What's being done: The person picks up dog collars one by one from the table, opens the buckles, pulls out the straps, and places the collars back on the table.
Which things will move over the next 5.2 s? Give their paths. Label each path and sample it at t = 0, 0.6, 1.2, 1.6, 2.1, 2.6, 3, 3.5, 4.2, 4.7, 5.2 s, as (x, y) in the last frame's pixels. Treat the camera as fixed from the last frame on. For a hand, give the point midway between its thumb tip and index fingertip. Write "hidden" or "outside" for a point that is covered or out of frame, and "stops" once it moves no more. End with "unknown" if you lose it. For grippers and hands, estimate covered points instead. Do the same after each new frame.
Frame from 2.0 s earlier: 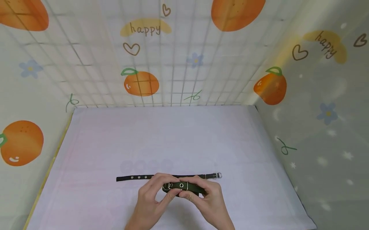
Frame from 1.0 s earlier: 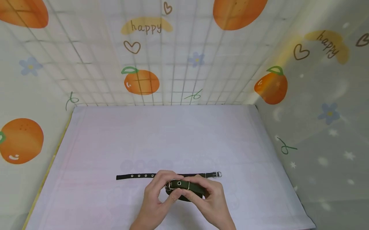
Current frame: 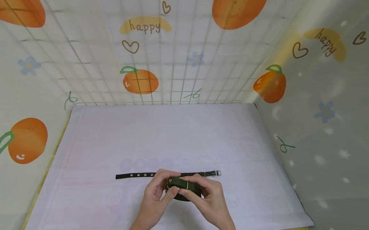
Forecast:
left hand: (191, 177) (183, 172) (189, 178) (188, 178) (190, 182) (192, 184) (192, 183) (194, 180) (195, 181) (196, 182) (192, 181)
right hand: (193, 182) (193, 182) (195, 182) (199, 179) (196, 181) (194, 183) (194, 183) (198, 176) (203, 176) (202, 177) (196, 179)

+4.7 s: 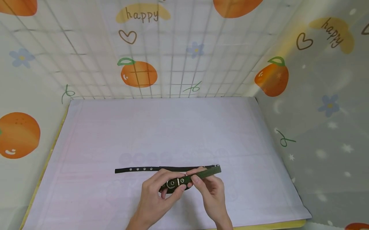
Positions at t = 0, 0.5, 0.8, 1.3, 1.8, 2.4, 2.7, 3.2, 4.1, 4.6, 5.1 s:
green dog collar with metal buckle: (183, 181) (181, 181) (180, 181) (178, 182) (179, 183) (181, 183) (183, 182) (184, 183) (183, 186) (185, 188) (179, 188)
left hand: (195, 177) (192, 176) (192, 176) (190, 173) (191, 174) (194, 178) (190, 175) (181, 172) (176, 173) (176, 175) (167, 173)
right hand: (202, 172) (195, 175) (194, 176) (193, 177) (191, 178) (198, 175) (204, 173) (214, 169) (226, 164) (229, 165) (235, 167)

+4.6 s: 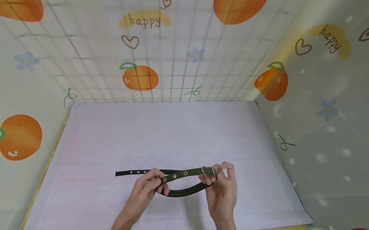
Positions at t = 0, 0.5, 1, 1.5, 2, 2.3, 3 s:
green dog collar with metal buckle: (185, 190) (180, 191) (177, 189) (173, 182) (165, 168) (164, 164) (164, 159)
left hand: (176, 178) (168, 175) (163, 169) (150, 161) (137, 155) (137, 154) (134, 151)
right hand: (229, 168) (235, 170) (236, 166) (242, 159) (236, 154) (234, 154) (229, 150)

